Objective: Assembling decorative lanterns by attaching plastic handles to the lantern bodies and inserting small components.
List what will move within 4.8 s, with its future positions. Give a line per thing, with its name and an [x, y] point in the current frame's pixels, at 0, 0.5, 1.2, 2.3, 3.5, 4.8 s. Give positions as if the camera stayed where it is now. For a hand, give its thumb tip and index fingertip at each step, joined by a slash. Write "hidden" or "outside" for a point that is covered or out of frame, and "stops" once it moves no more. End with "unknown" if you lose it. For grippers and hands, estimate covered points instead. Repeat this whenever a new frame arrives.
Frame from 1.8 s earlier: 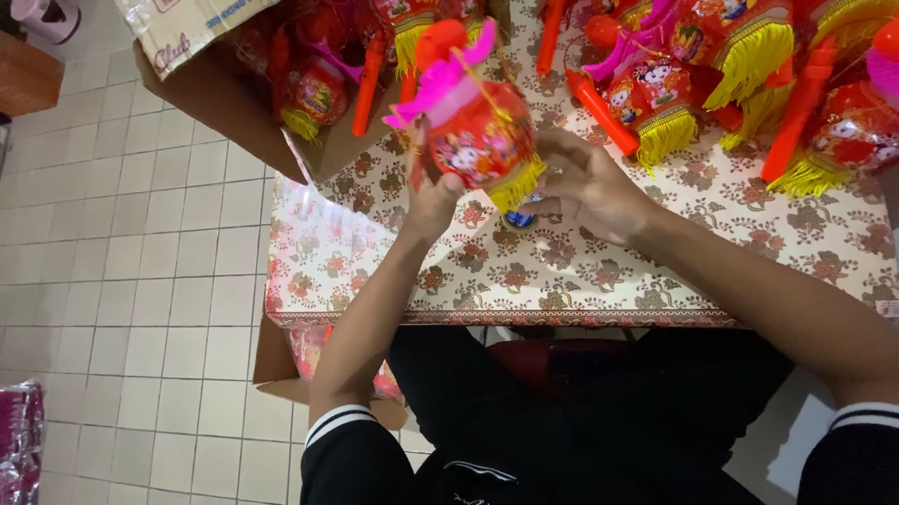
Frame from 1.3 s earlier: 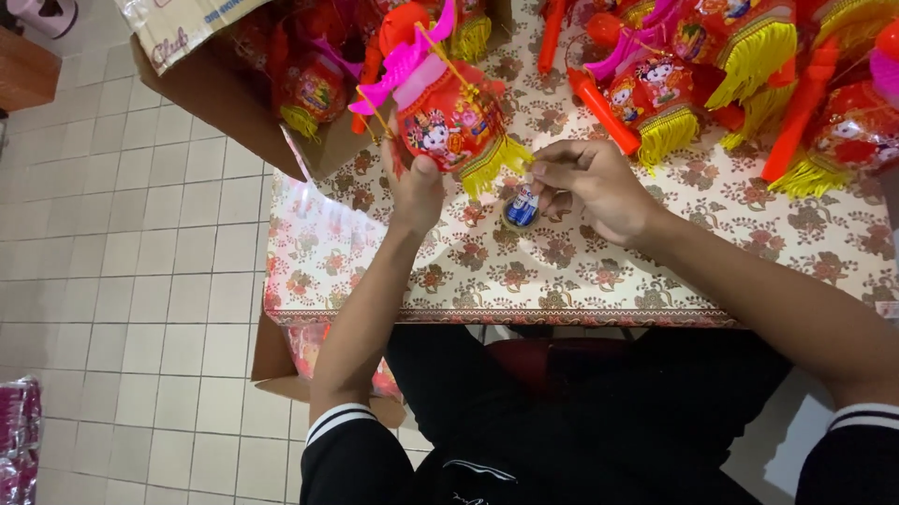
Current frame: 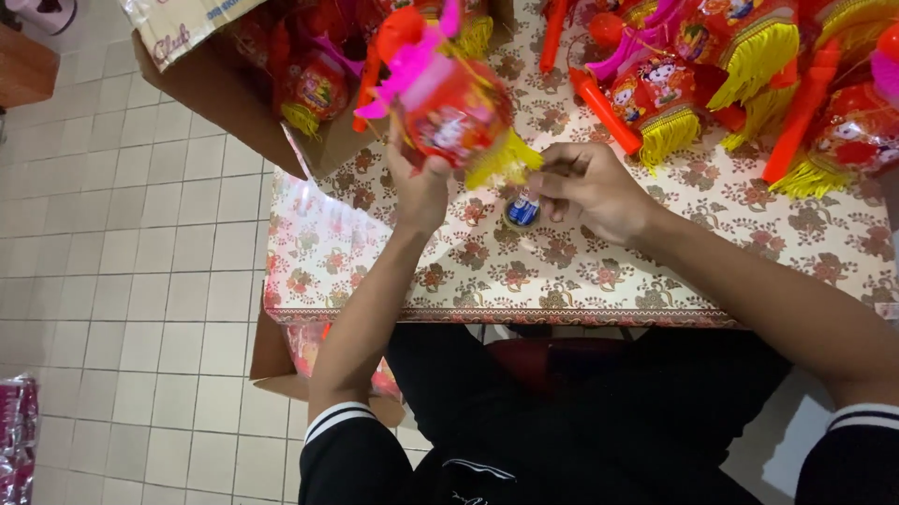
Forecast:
red lantern with pink top and yellow fringe: [452, 109] [477, 127] [464, 188] outside hidden hidden
red lantern with pink top and yellow fringe: [415, 6] [415, 6] [415, 6] [415, 6] hidden [344, 177]
left hand: [452, 180]/[428, 100] [495, 183]/[448, 107] [459, 185]/[432, 108] outside [405, 48]/[397, 53] [328, 235]/[297, 143]
right hand: [530, 183]/[528, 175] [528, 191]/[523, 195] [552, 159]/[526, 172] outside [504, 115]/[510, 105] [428, 145]/[407, 146]

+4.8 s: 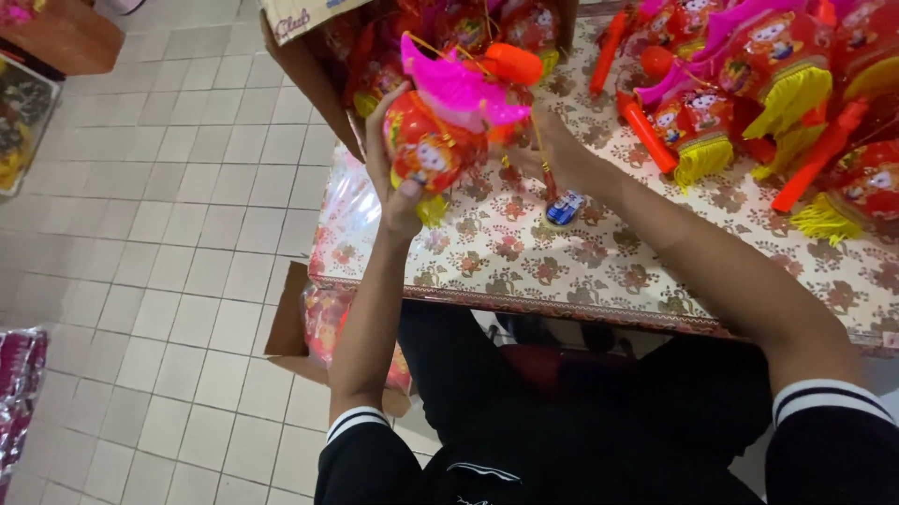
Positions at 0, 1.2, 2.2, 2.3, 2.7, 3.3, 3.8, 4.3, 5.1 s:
red lantern with pink top and yellow fringe: [435, 135] [432, 154] stops
left hand: [418, 180]/[402, 99] [579, 181]/[580, 147] [575, 172]/[568, 150] [574, 171]/[568, 151] [573, 169]/[569, 149] [574, 173]/[571, 148] [573, 176]/[572, 154] [574, 179]/[572, 160] [561, 167]/[552, 171]
right hand: [504, 122]/[478, 126] [595, 166]/[587, 160] [602, 167]/[602, 152] [601, 169]/[603, 152] [600, 166]/[598, 155] [592, 163]/[600, 148] [591, 163]/[590, 152] [593, 166]/[588, 155] [590, 175]/[585, 157]

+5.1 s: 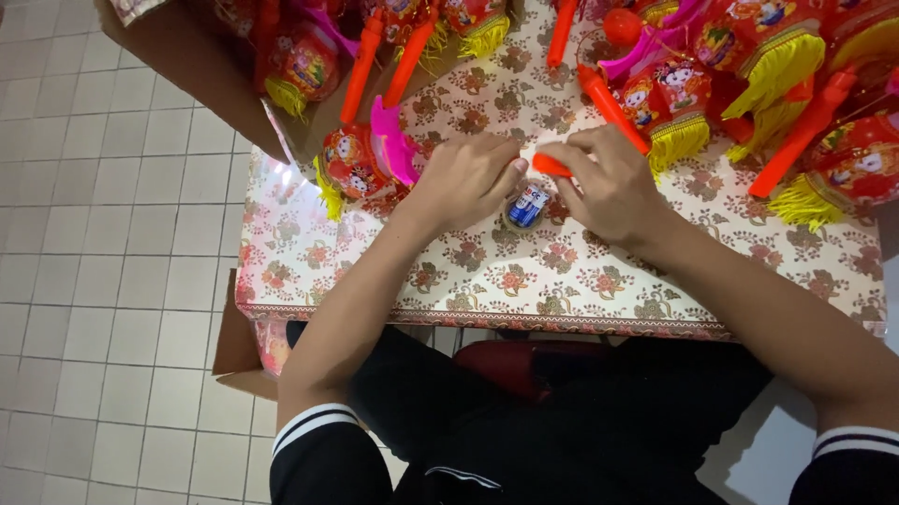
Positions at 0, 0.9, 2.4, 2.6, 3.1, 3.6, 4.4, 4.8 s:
orange-red plastic lantern handle: [556, 167] [510, 131] [526, 153] [526, 151] [546, 171] [602, 144] [563, 162] [560, 172]
blue and white batteries: [528, 206] [528, 206] [568, 177] [596, 176] [573, 175] [614, 123] hidden hidden
left hand: [519, 167]/[509, 169] [521, 142]/[520, 102] [525, 161]/[531, 139] [527, 160]/[533, 139] [541, 184]/[551, 159] [517, 187]/[528, 149] [526, 170]/[532, 148] [532, 182]/[530, 157]
right hand: [552, 170]/[545, 151] [554, 167]/[559, 127] [568, 181]/[581, 156] [603, 189]/[627, 185] [558, 196]/[573, 174] [598, 146]/[593, 129] [545, 175]/[551, 149] [544, 178]/[547, 157]

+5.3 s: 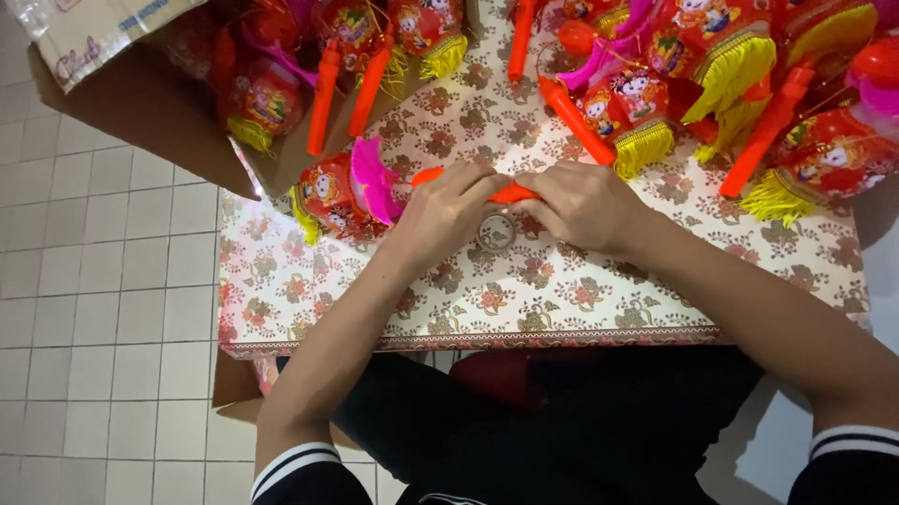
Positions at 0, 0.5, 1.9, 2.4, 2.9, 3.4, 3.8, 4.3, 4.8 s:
red lantern with pink top and yellow fringe: [339, 192] [339, 192] [339, 192] [339, 192] [339, 192] [339, 192] [437, 175] [469, 149] [477, 161]
orange-red plastic lantern handle: [527, 192] [526, 188] [529, 194] [530, 202] [525, 197] [529, 157] [559, 131] [566, 124] [559, 143]
left hand: [506, 204]/[502, 185] [505, 198]/[502, 181] [505, 200]/[501, 181] [504, 199]/[505, 183] [499, 200]/[491, 181] [414, 137]/[390, 109] [461, 193]/[423, 145] [437, 147]/[434, 123] [453, 162]/[442, 123]
right hand: [517, 204]/[521, 184] [516, 203]/[512, 176] [536, 179]/[524, 182] [528, 186]/[499, 199] [513, 214]/[511, 204] [535, 162]/[529, 184] [555, 138]/[544, 122] [576, 129]/[546, 138] [570, 134]/[545, 174]

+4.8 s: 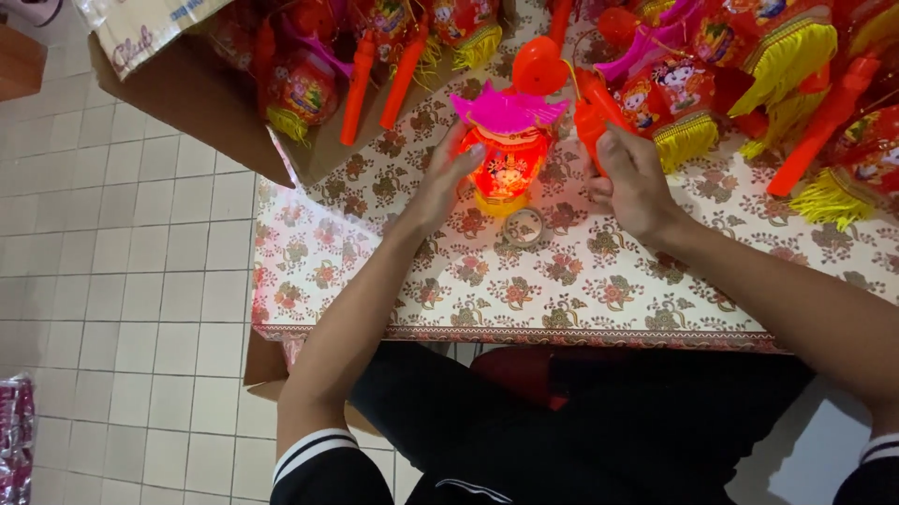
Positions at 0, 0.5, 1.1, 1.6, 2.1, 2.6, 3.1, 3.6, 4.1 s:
red lantern with pink top and yellow fringe: [507, 154] [483, 140] [425, 128] [402, 129] stops
orange-red plastic lantern handle: [593, 136] [584, 129] [569, 158] [553, 182] [550, 185] [559, 180] [559, 182] stops
left hand: [482, 154]/[472, 115] [479, 144]/[466, 102] [472, 131]/[453, 81] [534, 193]/[527, 164] [537, 198]/[522, 176] [530, 189]/[519, 168] [536, 189]/[524, 170] [532, 186]/[518, 178] [529, 185]/[517, 181]
right hand: [605, 127]/[576, 168] [583, 140]/[571, 142] [561, 165]/[558, 143] [548, 186]/[550, 173] [545, 202]/[555, 175] [549, 194]/[559, 163] [542, 197]/[550, 171] stops

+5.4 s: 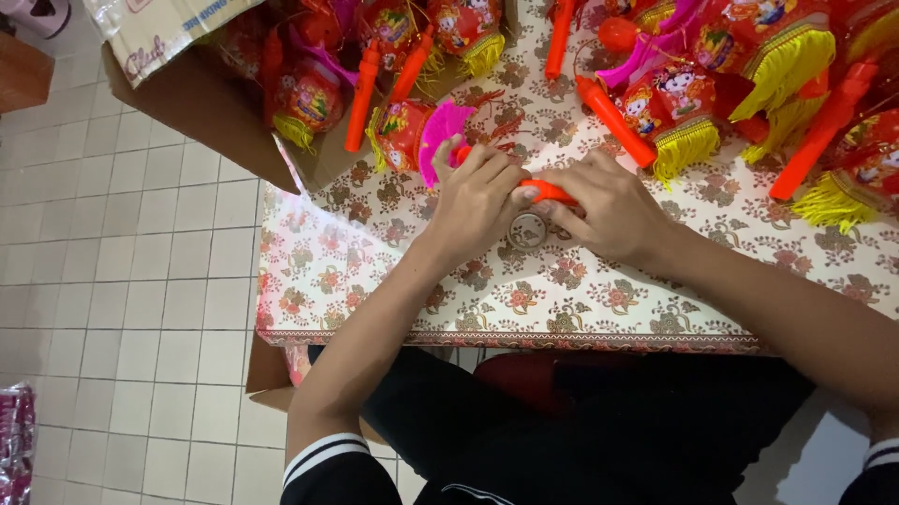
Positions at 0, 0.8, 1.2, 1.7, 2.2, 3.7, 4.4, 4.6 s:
orange-red plastic lantern handle: [559, 194] [557, 234] [592, 216] [607, 214] [616, 206] [599, 195] [571, 191] [560, 195]
left hand: [533, 187]/[521, 185] [511, 167]/[502, 177] [517, 170]/[509, 178] [520, 174]/[512, 176] [522, 176]/[512, 176] [527, 181]/[516, 178] [543, 201]/[544, 177] [542, 208]/[544, 184]
right hand: [542, 205]/[543, 179] [538, 242]/[543, 242] [544, 231]/[551, 232] [550, 226]/[562, 223] [544, 231]/[564, 207] [549, 227]/[551, 219] [557, 204]/[561, 177] [560, 209]/[565, 193]

